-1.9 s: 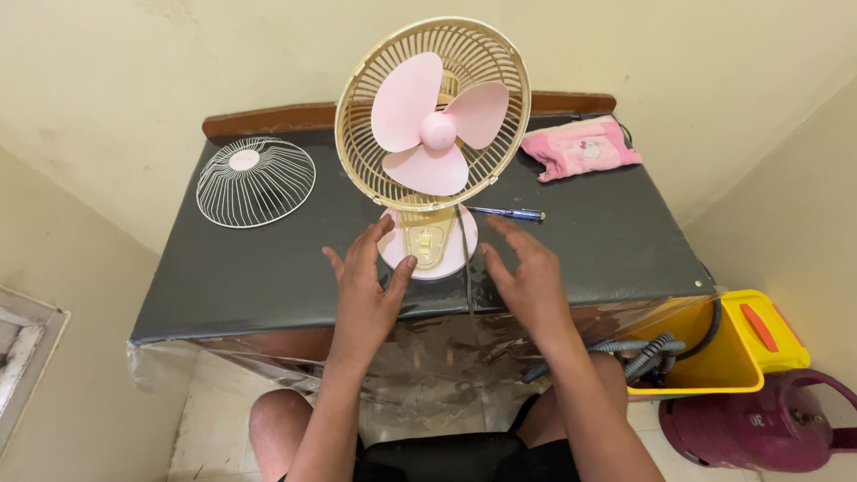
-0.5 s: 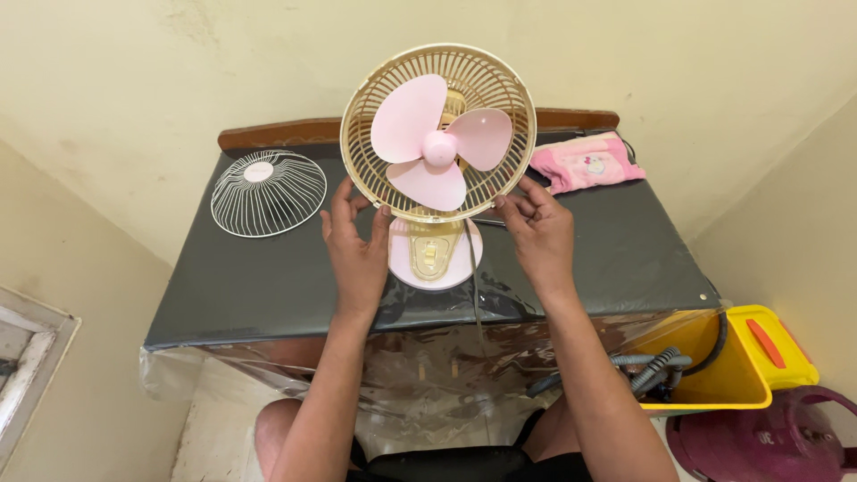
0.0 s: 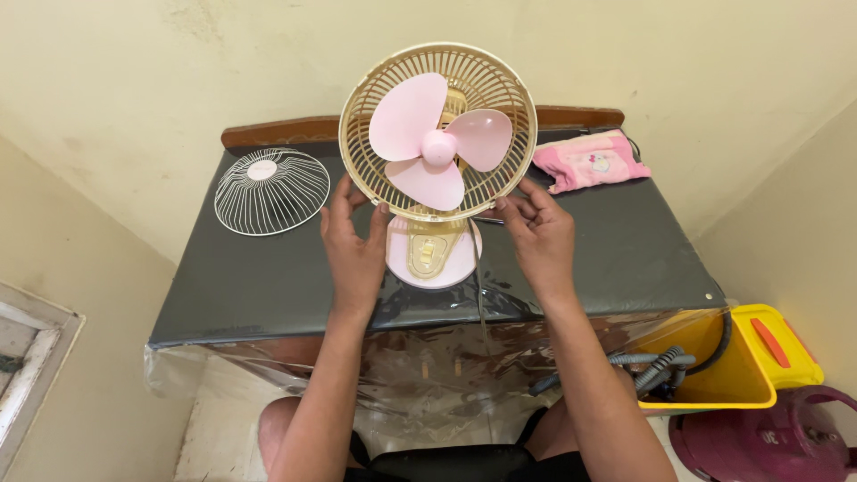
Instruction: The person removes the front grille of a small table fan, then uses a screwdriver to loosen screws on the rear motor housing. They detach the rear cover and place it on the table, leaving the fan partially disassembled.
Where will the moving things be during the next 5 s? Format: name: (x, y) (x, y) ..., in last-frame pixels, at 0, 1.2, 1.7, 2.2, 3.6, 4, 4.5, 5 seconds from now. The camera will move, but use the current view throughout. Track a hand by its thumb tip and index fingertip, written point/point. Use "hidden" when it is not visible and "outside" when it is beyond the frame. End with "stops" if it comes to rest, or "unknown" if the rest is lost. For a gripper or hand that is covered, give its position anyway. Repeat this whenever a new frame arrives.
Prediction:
cream and pink table fan: (438, 163) (430, 168) (432, 163) (431, 172) (457, 170) (459, 171) (457, 170) (435, 169)
left hand: (388, 204)/(357, 171) (429, 214)/(364, 157) (437, 215)/(389, 146) (444, 230)/(406, 176) (421, 233)/(407, 190) (420, 231)/(405, 184) (416, 231)/(407, 189) (454, 234)/(381, 150)
right hand: (501, 200)/(505, 173) (503, 186)/(518, 142) (472, 201)/(499, 156) (500, 184)/(485, 156) (544, 150)/(555, 123) (547, 155)/(546, 157) (541, 153)/(531, 130) (502, 197)/(521, 156)

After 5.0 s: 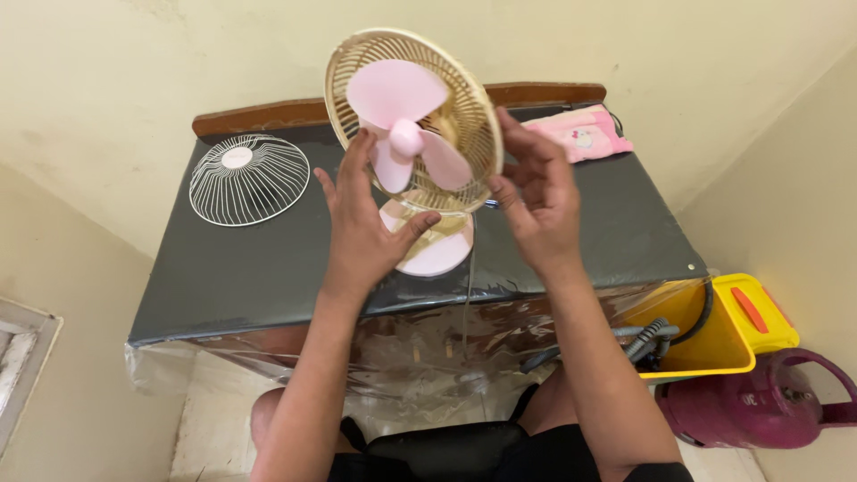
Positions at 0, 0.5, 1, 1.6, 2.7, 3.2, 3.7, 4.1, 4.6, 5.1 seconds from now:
cream and pink table fan: (420, 150) (395, 152) (382, 156) (382, 156) (383, 147) (393, 155) (403, 146) stops
left hand: (443, 218)/(363, 133) (357, 199)/(329, 128) (354, 188)/(321, 141) (423, 221)/(331, 170) (330, 201)/(303, 133) (327, 188)/(322, 132) (332, 163)/(343, 122) (333, 157)/(347, 124) (333, 161)/(332, 124) (393, 204)/(361, 153)
right hand: (491, 177)/(509, 134) (427, 212)/(407, 190) (439, 210)/(422, 188) (440, 183)/(441, 138) (413, 207)/(431, 181) (412, 218)/(437, 197) (409, 211)/(439, 195) (407, 213)/(436, 194) (427, 221)/(438, 195) (432, 222)/(440, 196)

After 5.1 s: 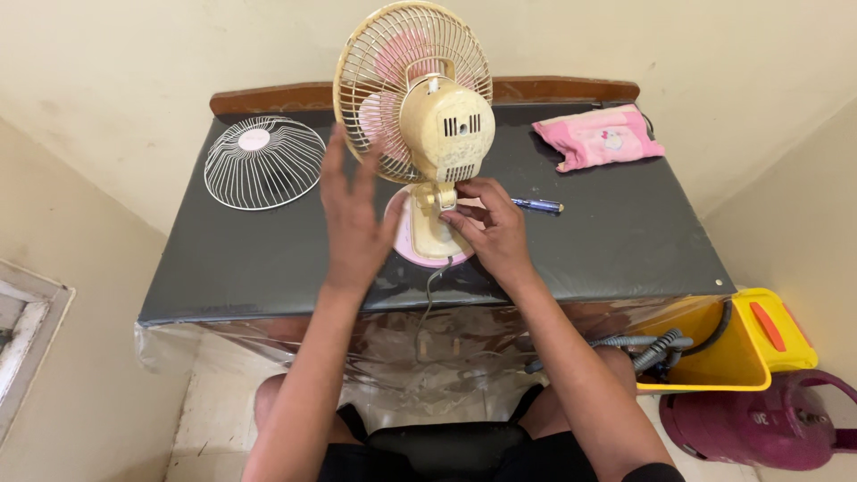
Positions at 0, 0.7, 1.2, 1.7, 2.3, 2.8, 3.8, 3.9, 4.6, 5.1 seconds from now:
cream and pink table fan: (422, 134) (422, 134) (426, 132) (438, 133) (435, 129) (435, 130) (439, 135) (439, 135) (437, 128) (437, 128)
blue-handled screwdriver: (530, 204) (530, 204) (530, 204) (530, 204) (530, 204) (530, 204) (530, 204) (538, 201) (534, 205) (554, 219)
left hand: (407, 193)/(377, 139) (444, 208)/(397, 135) (432, 188)/(418, 93) (433, 188)/(417, 96) (445, 188)/(407, 92) (451, 185)/(406, 92) (443, 195)/(403, 124) (442, 209)/(406, 143) (511, 252)/(523, 222) (513, 231)/(522, 209)
right hand: (446, 214)/(456, 188) (467, 199)/(500, 98) (453, 189)/(475, 88) (451, 191)/(481, 91) (457, 191)/(489, 103) (474, 199)/(488, 131) (516, 206)/(513, 179) (528, 210)/(527, 187) (527, 235)/(535, 210) (550, 237)/(551, 225)

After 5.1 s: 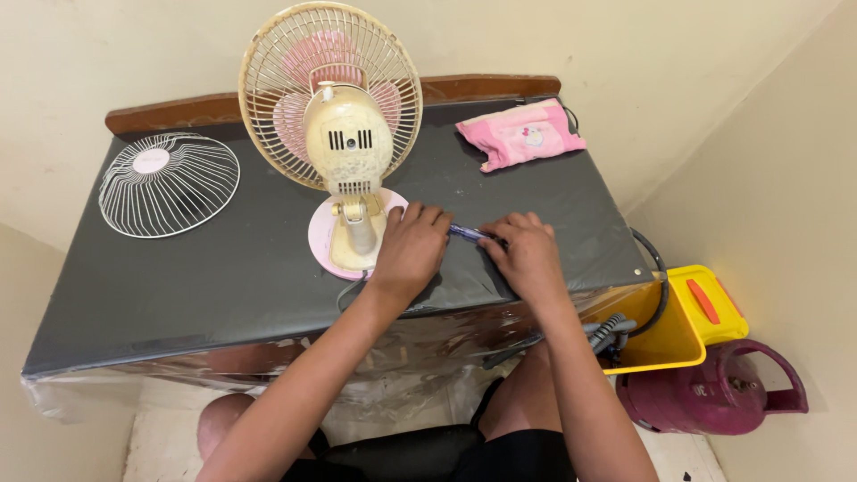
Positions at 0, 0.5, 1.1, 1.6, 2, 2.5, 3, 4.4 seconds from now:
blue-handled screwdriver: (463, 232) (488, 241) (457, 256) (386, 263) (383, 252) (412, 188) (401, 170) (362, 158)
left hand: (443, 241)/(450, 217) (452, 243)/(453, 234) (408, 272)/(399, 266) (331, 275)/(319, 267) (319, 266)/(308, 259) (317, 215)/(295, 188) (351, 198)/(297, 133) (347, 191)/(296, 124)
right hand: (482, 243)/(482, 231) (525, 246)/(524, 231) (496, 259)/(492, 239) (435, 269)/(429, 248) (415, 255)/(414, 237) (448, 199)/(454, 178) (430, 176)/(437, 156) (378, 166)/(381, 133)

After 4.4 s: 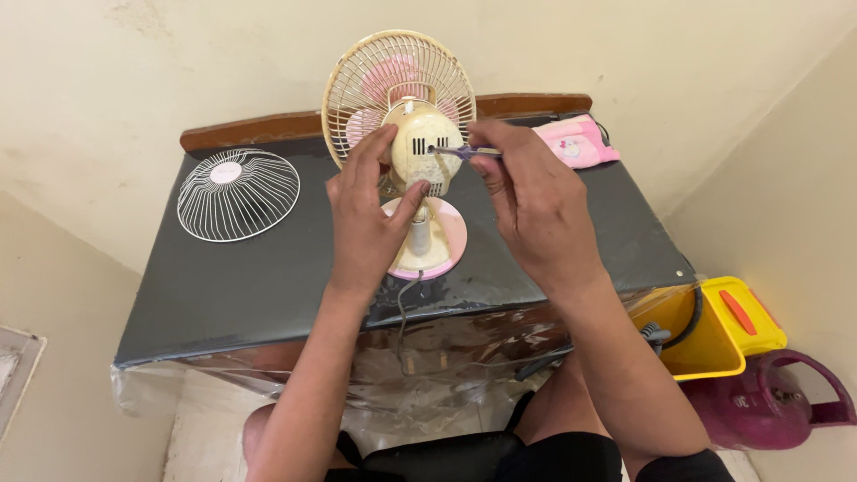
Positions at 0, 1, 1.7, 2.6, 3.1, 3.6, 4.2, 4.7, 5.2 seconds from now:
left hand: (428, 188)/(391, 129) (428, 172)/(427, 129) (424, 177)/(400, 121) stops
right hand: (476, 159)/(481, 131) (468, 154)/(481, 126) (481, 163)/(497, 141) (500, 153)/(500, 126) (493, 151)/(507, 124) (479, 158)/(502, 120) (486, 149)/(494, 117) (493, 147)/(503, 124) (471, 151)/(476, 134)

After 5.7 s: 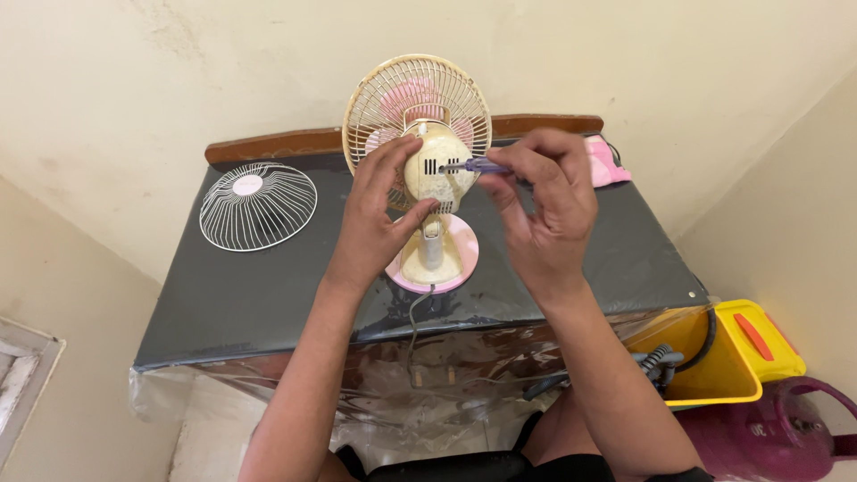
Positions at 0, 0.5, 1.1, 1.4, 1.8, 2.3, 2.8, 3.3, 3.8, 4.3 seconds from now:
right hand: (483, 173)/(495, 150) (500, 168)/(492, 160) (505, 164)/(501, 147) (496, 164)/(498, 147) (475, 180)/(497, 143) (495, 171)/(501, 147) (508, 165)/(515, 138) (508, 168)/(515, 146) (504, 167)/(507, 153) (506, 177)/(493, 163)

